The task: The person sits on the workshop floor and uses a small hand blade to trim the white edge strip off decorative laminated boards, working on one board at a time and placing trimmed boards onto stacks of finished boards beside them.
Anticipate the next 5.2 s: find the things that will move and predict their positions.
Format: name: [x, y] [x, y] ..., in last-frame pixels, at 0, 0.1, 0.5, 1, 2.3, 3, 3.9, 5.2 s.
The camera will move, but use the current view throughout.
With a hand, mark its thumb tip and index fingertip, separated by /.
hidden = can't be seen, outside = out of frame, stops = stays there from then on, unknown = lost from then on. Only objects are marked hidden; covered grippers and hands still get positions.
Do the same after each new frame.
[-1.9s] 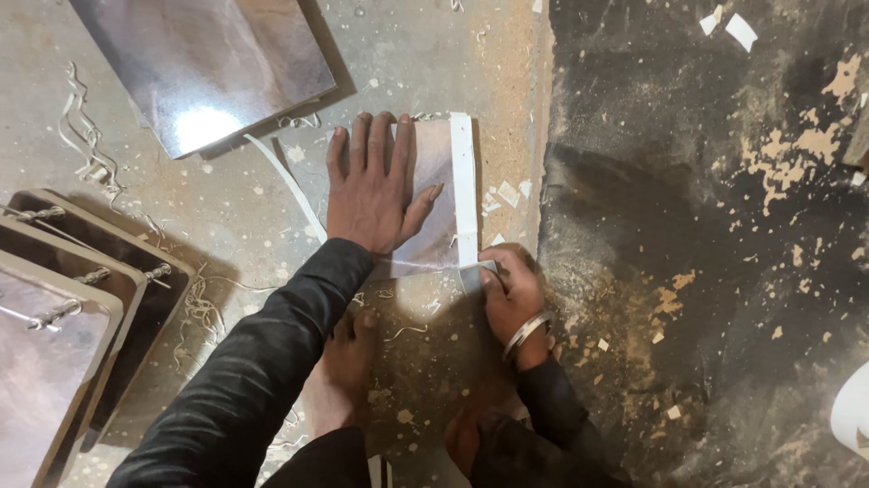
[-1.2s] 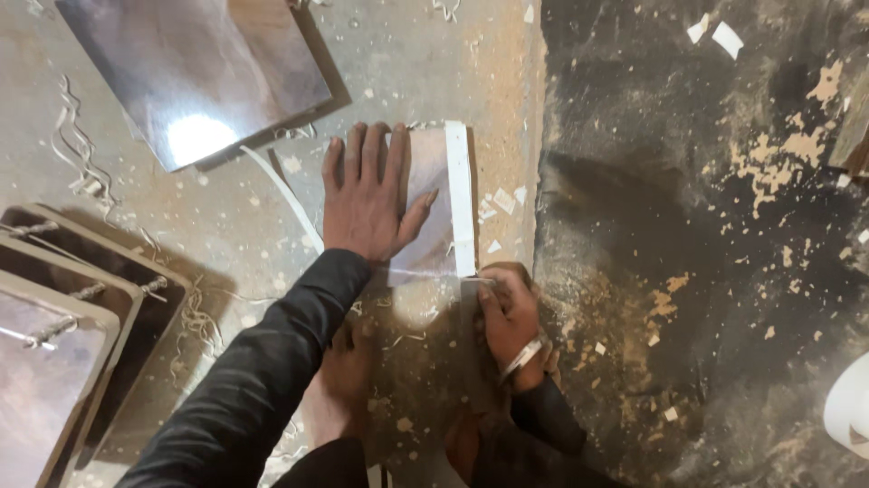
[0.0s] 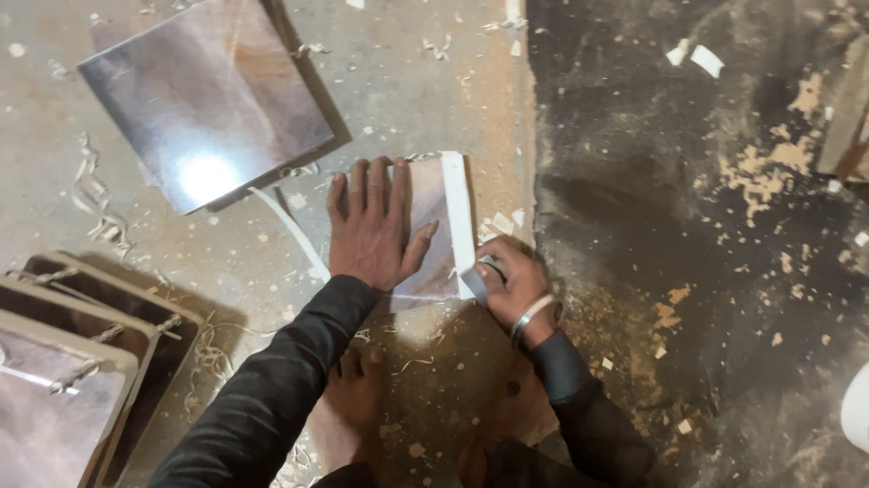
flat metal hand blade: [477, 285] [476, 283] [475, 283] [475, 270] [470, 202] [483, 272] [412, 193] [664, 269]
marbled laminated board with white edge strip: [406, 230] [406, 230] [405, 230] [406, 231] [411, 233] [402, 227] [327, 155] [178, 96]
left hand: [428, 223]/[394, 160] [429, 222]/[395, 161] [430, 224]/[396, 162] [434, 219]/[393, 154] [439, 223]/[398, 154] [382, 233]/[317, 206] [242, 161]/[220, 149] [285, 127]/[299, 51]
right hand: [483, 266]/[483, 258] [479, 264]/[477, 255] [482, 261]/[479, 254] [471, 245]/[466, 219] [454, 161]/[445, 135] [471, 233]/[472, 215] [373, 144]/[386, 144] [626, 246]/[672, 232]

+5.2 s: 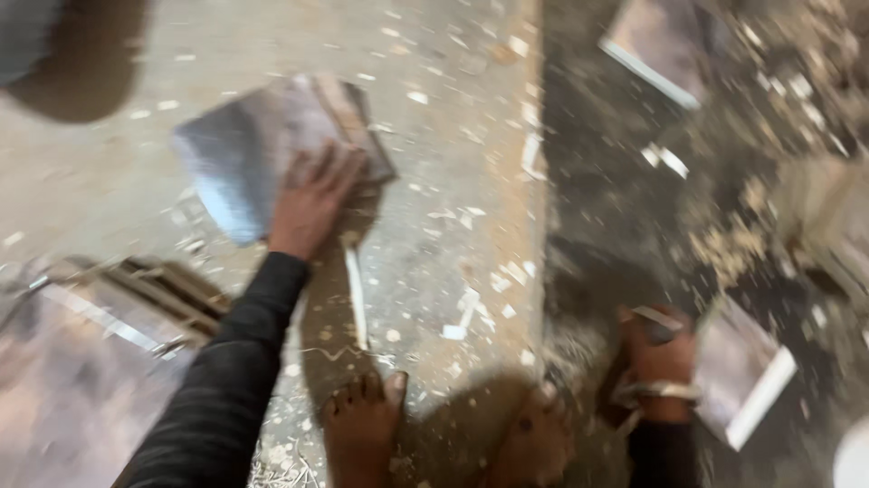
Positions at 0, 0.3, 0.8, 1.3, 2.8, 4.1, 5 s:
flat metal hand blade: [652, 329] [748, 404] [645, 352] [521, 314] [481, 345] [487, 333] [486, 333]
marbled laminated board with white edge strip: [737, 369] [753, 370] [696, 305] [501, 259] [447, 251] [445, 242] [437, 234]
left hand: [352, 184]/[377, 132] [395, 232]/[408, 192] [501, 311]/[497, 269] [410, 258]/[388, 257] [456, 300]/[426, 239] [460, 298]/[427, 234] [463, 297]/[429, 231]
right hand: [619, 307]/[657, 299] [708, 367]/[746, 388] [609, 336]/[645, 324] [502, 307]/[509, 267] [487, 323]/[487, 310] [492, 312]/[491, 307] [492, 304]/[492, 298]

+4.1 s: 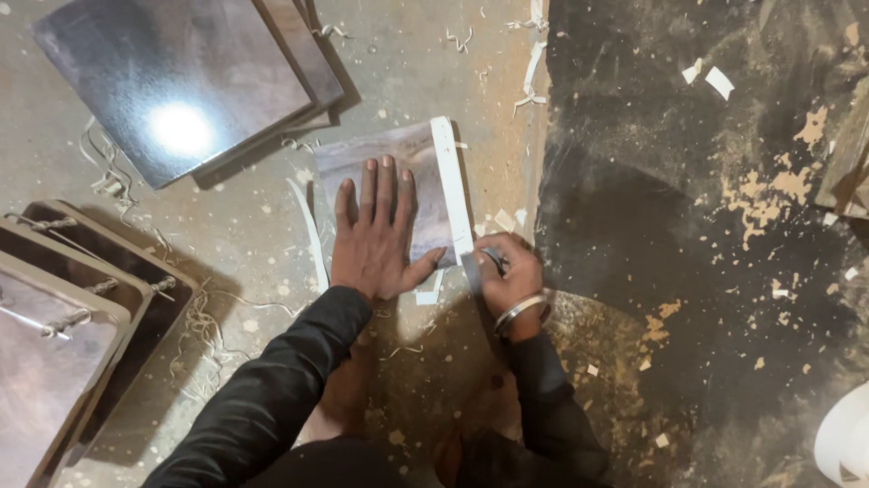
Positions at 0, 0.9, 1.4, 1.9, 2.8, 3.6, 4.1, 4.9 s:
flat metal hand blade: [474, 279] [473, 279] [473, 266] [469, 263] [471, 269] [479, 270] [476, 268] [477, 258]
right hand: [481, 257]/[480, 250] [482, 248]/[481, 241] [482, 234]/[479, 228] [481, 232]/[477, 222] [479, 235]/[478, 229] [482, 245]/[481, 241] [483, 238]/[481, 235] [480, 227]/[479, 222]

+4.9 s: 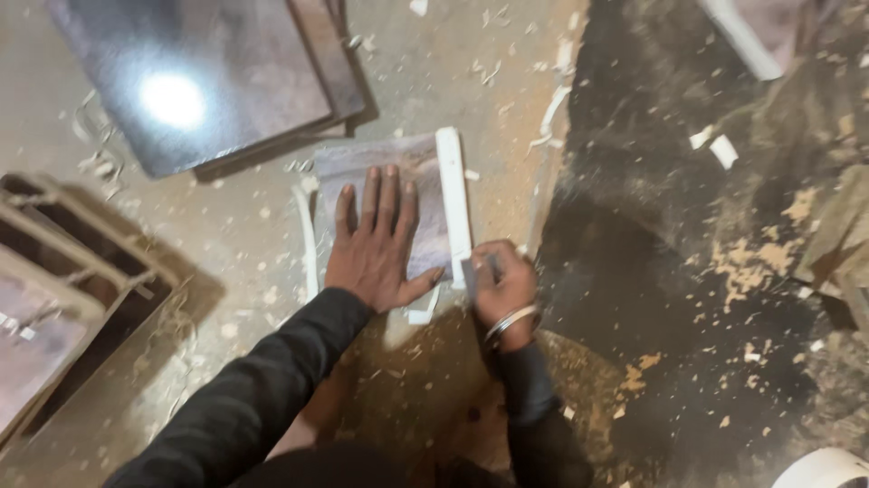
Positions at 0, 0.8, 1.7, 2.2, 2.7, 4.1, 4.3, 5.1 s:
flat metal hand blade: [471, 287] [468, 275] [476, 256] [474, 256] [473, 249] [474, 224] [469, 211] [456, 283]
marbled laminated board with white edge strip: [392, 213] [393, 212] [393, 209] [395, 210] [394, 209] [396, 215] [395, 212] [385, 264]
left hand: [445, 265]/[409, 178] [442, 267]/[407, 180] [441, 269]/[410, 184] [438, 268]/[410, 188] [441, 272]/[411, 188] [438, 285]/[423, 195] [438, 282]/[421, 191] [430, 288]/[408, 245]
right hand: [478, 256]/[478, 252] [473, 241]/[477, 235] [463, 210]/[471, 201] [461, 211]/[470, 204] [461, 207]/[471, 201] [456, 176]/[467, 130] [455, 168]/[460, 122] [460, 250]/[467, 208]

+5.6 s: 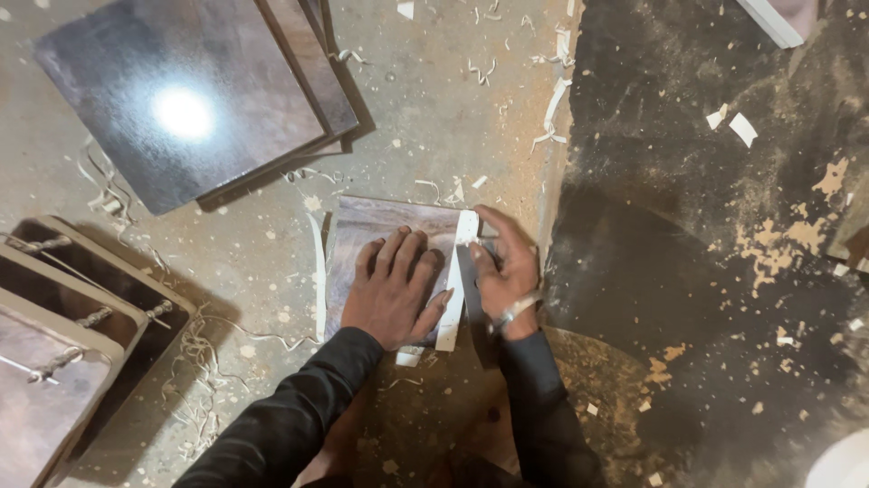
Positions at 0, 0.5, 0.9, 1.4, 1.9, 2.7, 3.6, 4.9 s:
flat metal hand blade: [470, 285] [482, 264] [473, 284] [510, 275] [516, 328] [523, 320] [464, 341] [475, 328]
left hand: [444, 294]/[431, 254] [447, 292]/[434, 260] [449, 294]/[436, 261] [447, 292]/[434, 260] [442, 287]/[431, 259] [441, 289]/[431, 259] [436, 286]/[433, 259] [384, 275]/[328, 238]
right hand: [476, 249]/[478, 206] [478, 218]/[475, 208] [474, 235]/[478, 207] [516, 225]/[531, 199] [535, 278]/[524, 272] [532, 269]/[530, 256] [459, 310]/[472, 303] [454, 294]/[460, 285]

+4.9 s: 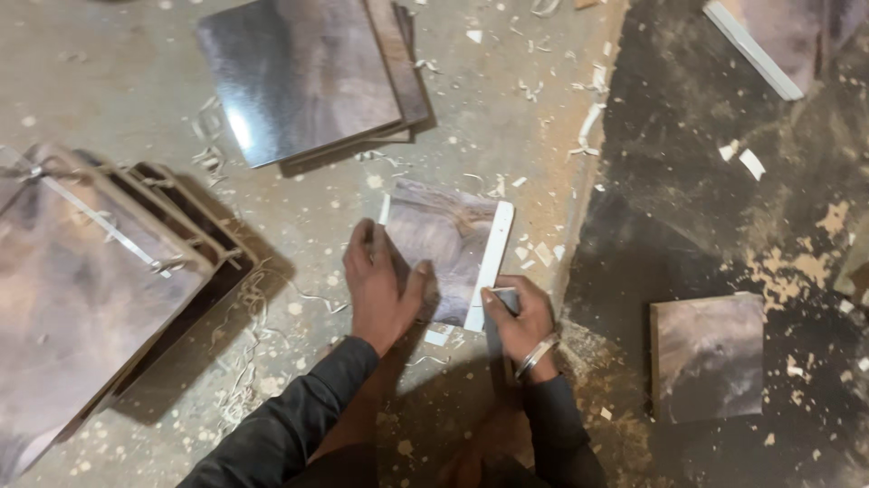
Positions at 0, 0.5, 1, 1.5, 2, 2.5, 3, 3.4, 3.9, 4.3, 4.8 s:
flat metal hand blade: [500, 323] [501, 301] [588, 355] [727, 382] [623, 309] [561, 316] [559, 310] [519, 263] [515, 309] [505, 332] [490, 321]
marbled laminated board with white edge strip: [441, 256] [393, 188] [278, 39] [292, 60] stops
marbled laminated board with white edge strip: [707, 358] [707, 358] [707, 358] [700, 351] [629, 231] [520, 225] [518, 241] [468, 180] [450, 222] [445, 232] [443, 228]
left hand: [421, 265]/[377, 225] [349, 182]/[325, 153] [291, 105]/[199, 62] [434, 222]/[420, 175] [545, 274]/[529, 214] [462, 210]/[443, 229] [401, 233]/[401, 263] [383, 167]/[388, 171] [398, 207]/[389, 232] [413, 227]/[392, 213] [466, 266]/[452, 212]
right hand: [483, 289]/[490, 281] [502, 259]/[498, 234] [627, 298]/[626, 290] [706, 348]/[765, 361] [595, 292]/[645, 282] [547, 285]/[550, 264] [539, 303]/[578, 234] [495, 241]/[524, 189] [497, 278]/[512, 236] [513, 303]/[515, 292] [494, 297]/[501, 295]

